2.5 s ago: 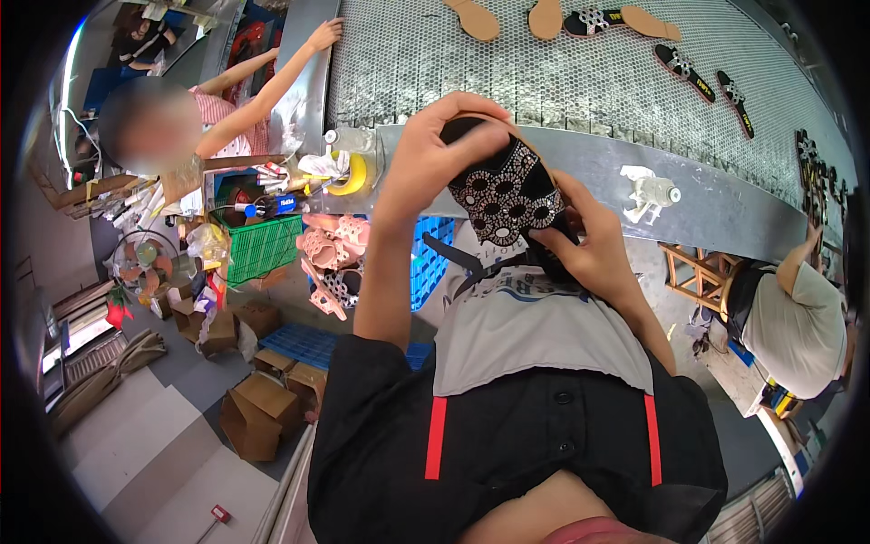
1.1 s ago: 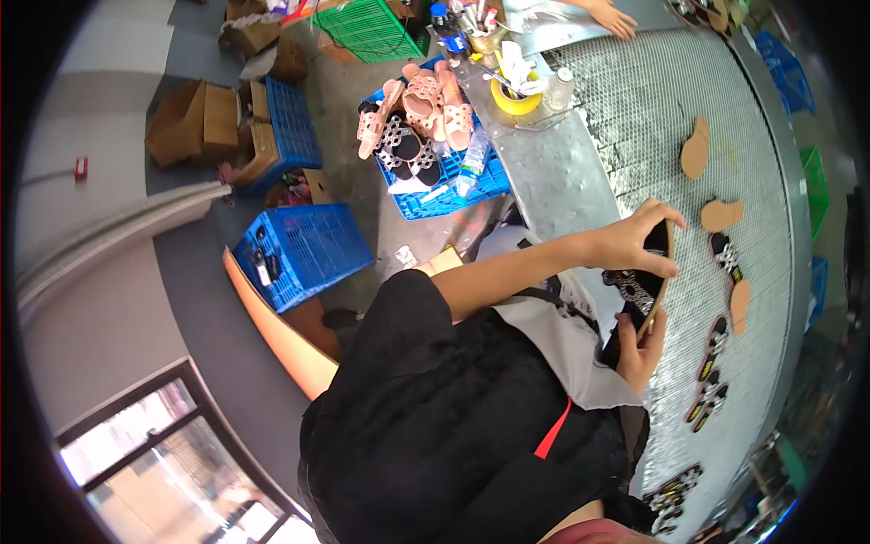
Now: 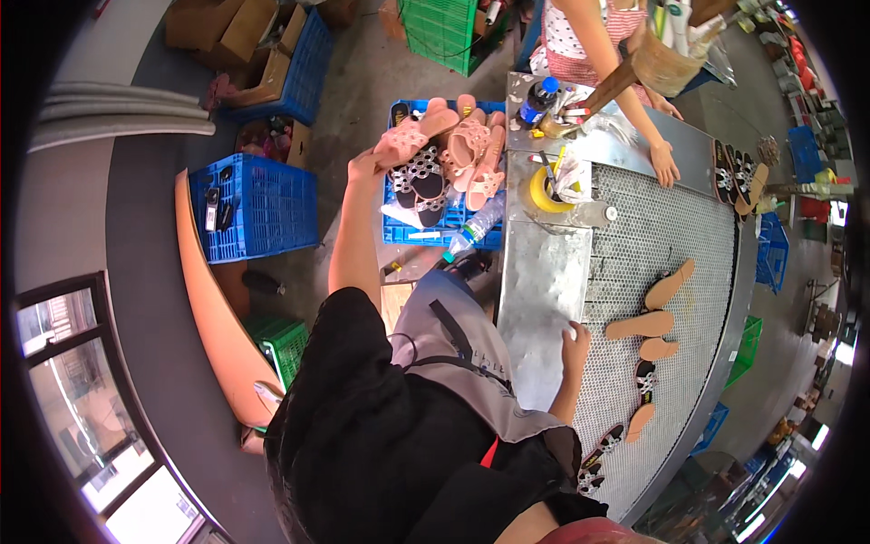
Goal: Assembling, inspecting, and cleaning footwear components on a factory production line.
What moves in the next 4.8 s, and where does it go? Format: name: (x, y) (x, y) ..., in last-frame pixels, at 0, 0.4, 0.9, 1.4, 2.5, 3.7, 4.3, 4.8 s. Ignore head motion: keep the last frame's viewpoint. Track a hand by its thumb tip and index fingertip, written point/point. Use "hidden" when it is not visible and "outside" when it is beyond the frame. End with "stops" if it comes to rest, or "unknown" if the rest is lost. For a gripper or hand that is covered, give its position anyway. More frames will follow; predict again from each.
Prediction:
pink cutout sandal: (413, 136) (429, 158) (488, 297) (578, 300) (609, 317) (517, 164) (508, 163) (508, 163)
black rhinestone sandal with gold logo: (428, 184) (428, 184) (428, 184) (428, 184) (428, 184) (440, 175) (457, 234) (550, 367)
left hand: (385, 151)/(384, 151) (375, 181)/(376, 166) (416, 275)/(421, 249) (568, 252)/(574, 236) (606, 279)/(618, 272) (453, 187)/(430, 151) (439, 288)/(460, 246) (552, 333)/(575, 301)
right hand: (564, 332)/(572, 324) (526, 282)/(530, 263) (593, 301)/(592, 267) (588, 332)/(592, 316) (602, 354)/(603, 341) (512, 203)/(507, 200) (504, 260)/(501, 245) (541, 348)/(539, 333)

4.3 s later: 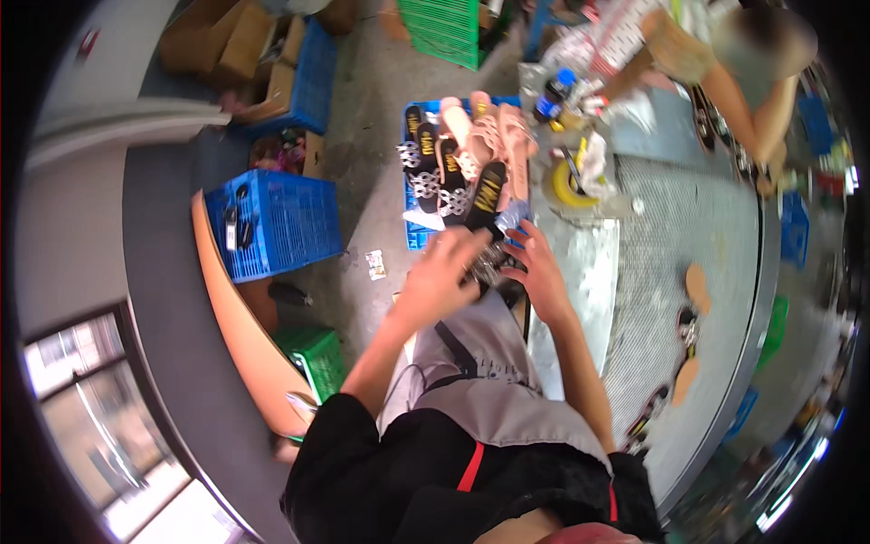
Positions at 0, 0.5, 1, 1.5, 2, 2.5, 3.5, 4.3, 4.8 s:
black rhinestone sandal with gold logo: (483, 224) (576, 340) (550, 373) (551, 379) (558, 386) (575, 396) (523, 319) (531, 269) (450, 156)
left hand: (472, 282)/(486, 236) (589, 308)/(604, 272) (589, 291)/(595, 316) (586, 301)/(594, 321) (599, 310)/(605, 329) (614, 319)/(621, 340) (529, 264)/(524, 254) (446, 177)/(439, 174) (429, 157)/(426, 149)
right hand: (530, 243)/(524, 230) (580, 324)/(576, 310) (586, 332)/(564, 330) (575, 360)/(553, 359) (577, 361)/(556, 367) (579, 393)/(571, 374) (535, 371)/(531, 341) (542, 308)/(544, 290) (466, 192)/(466, 186)

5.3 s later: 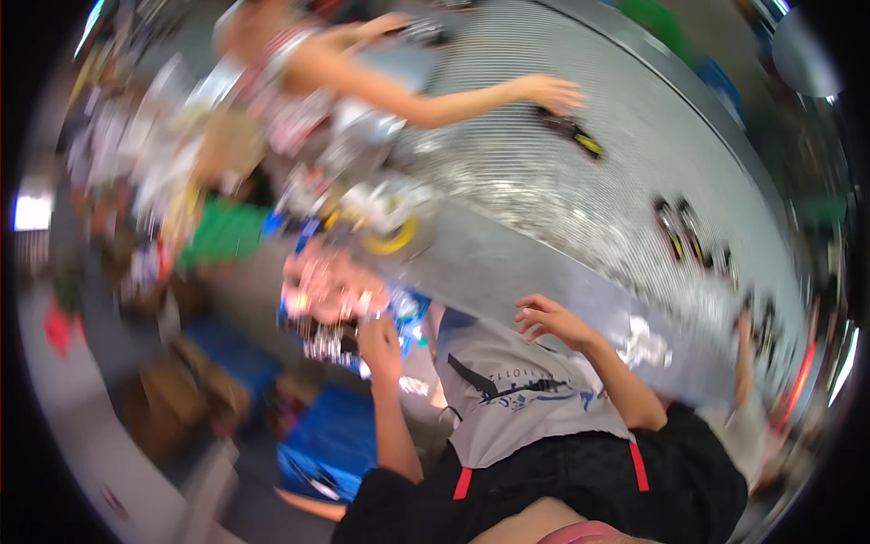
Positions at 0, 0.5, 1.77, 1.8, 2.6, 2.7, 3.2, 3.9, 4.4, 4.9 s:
black rhinestone sandal with gold logo: (669, 228) (669, 228) (609, 361) (609, 362) (617, 391) (618, 390) (596, 411) (582, 420) (602, 422) (590, 294)
left hand: (388, 323)/(388, 317) (567, 298)/(570, 295) (640, 327)/(625, 281) (641, 331)/(629, 287) (637, 344)/(634, 331) (626, 342)/(622, 331) (581, 396)/(621, 384) (572, 404)/(588, 393) (588, 416)/(598, 393) (599, 369)/(586, 309)
right hand: (525, 308)/(516, 305) (610, 297)/(610, 282) (636, 411)/(638, 381) (637, 411)/(638, 382) (638, 427)/(649, 401) (640, 428)/(650, 402) (622, 424)/(636, 409) (612, 414)/(613, 404) (620, 416)/(618, 402) (647, 388)/(660, 336)

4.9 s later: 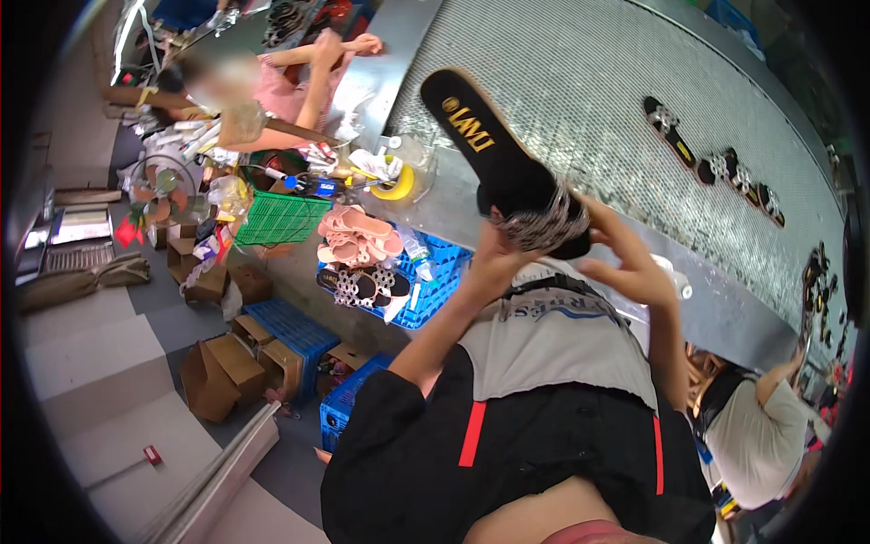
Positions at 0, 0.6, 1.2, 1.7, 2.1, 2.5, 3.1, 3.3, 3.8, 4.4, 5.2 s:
black rhinestone sandal with gold logo: (506, 166) (561, 268) (572, 232) (563, 204) (554, 73) stops
pink cutout sandal with gold logo: hidden hidden hidden hidden hidden hidden hidden hidden (355, 229) (356, 222) (306, 271)
pink cutout sandal with gold logo: hidden hidden hidden hidden hidden hidden hidden hidden (369, 213) (369, 213) (342, 229)
left hand: (540, 242)/(510, 183) (545, 261)/(576, 228) (545, 245)/(556, 226) (480, 238)/(476, 220) (420, 269)/(421, 264) (378, 280)/(354, 281) (507, 349)/(510, 350) (500, 353)/(507, 346) (474, 390)/(476, 385) (354, 338)/(359, 335) (306, 246)/(328, 231)
right hand: (591, 250)/(589, 189) (611, 268)/(608, 242) (573, 231)/(569, 224) (569, 197)/(551, 190) (566, 126)/(560, 128) (532, 225)/(536, 221) (525, 223)/(530, 215) (523, 217)/(529, 213) (443, 237)/(450, 230) (375, 224)/(378, 226) (333, 285)/(340, 279)

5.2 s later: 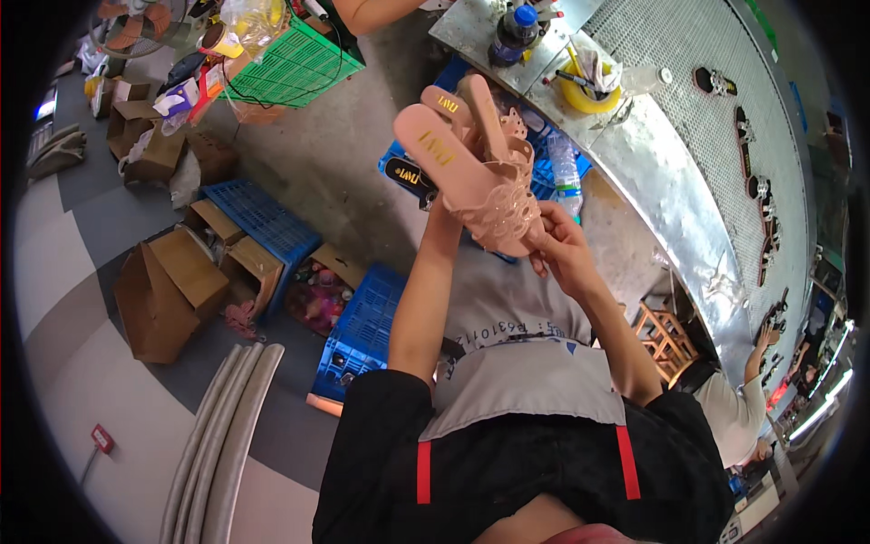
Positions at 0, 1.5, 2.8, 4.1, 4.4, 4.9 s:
pink cutout sandal with gold logo: (470, 184) (441, 264) (553, 214) (567, 189) (573, 195) (587, 153)
pink cutout sandal with gold logo: (489, 122) (481, 183) (445, 232) (481, 204) (491, 202) (482, 192)
left hand: (466, 136)/(497, 122) (411, 157)/(491, 132) (403, 210)/(455, 200) (438, 180)/(501, 175) (453, 182)/(513, 177) (457, 181)/(495, 166)
right hand: (532, 226)/(523, 213) (515, 310)/(506, 292) (590, 269)/(606, 248) (600, 224)/(582, 213) (605, 225)/(587, 219) (608, 213)/(579, 173)

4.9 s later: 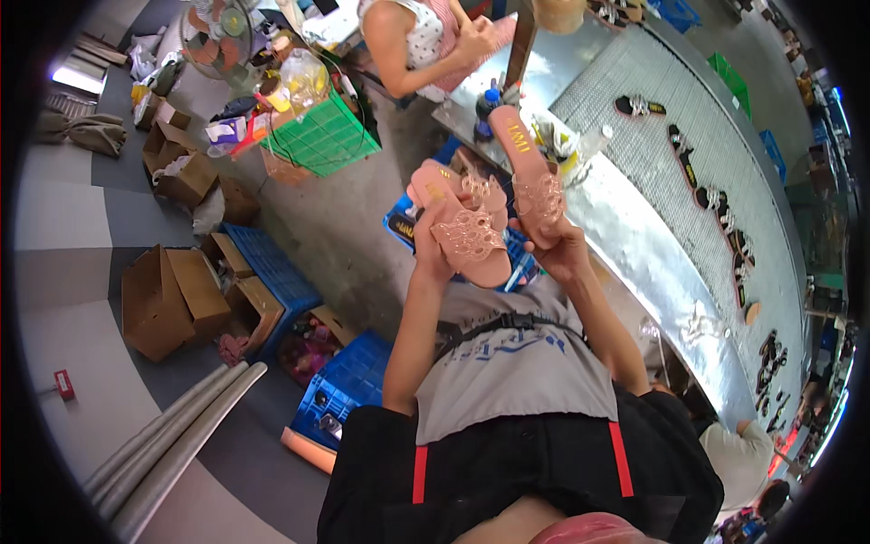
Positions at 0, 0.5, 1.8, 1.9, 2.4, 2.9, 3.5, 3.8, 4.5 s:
pink cutout sandal with gold logo: (529, 177) (536, 141) (584, 240) (582, 235) (605, 225) (607, 222) (571, 226) (519, 246) (491, 174)
pink cutout sandal with gold logo: (461, 227) (462, 196) (510, 218) (512, 223) (507, 222) (502, 229) (491, 239) (475, 267) (463, 187)
left hand: (438, 201)/(467, 196) (441, 175)/(464, 169) (485, 183)/(528, 189) (489, 186)/(529, 192) (481, 185)/(523, 190) (470, 189)/(517, 194) (468, 207)/(503, 218) (450, 240)/(479, 242) (451, 174)/(460, 193)
right hand: (551, 222)/(530, 200) (551, 182)/(534, 168) (589, 276)/(580, 256) (589, 272)/(579, 255) (602, 273)/(594, 248) (598, 280)/(609, 251) (591, 272)/(580, 244) (547, 280)/(522, 265) (508, 183)/(494, 188)

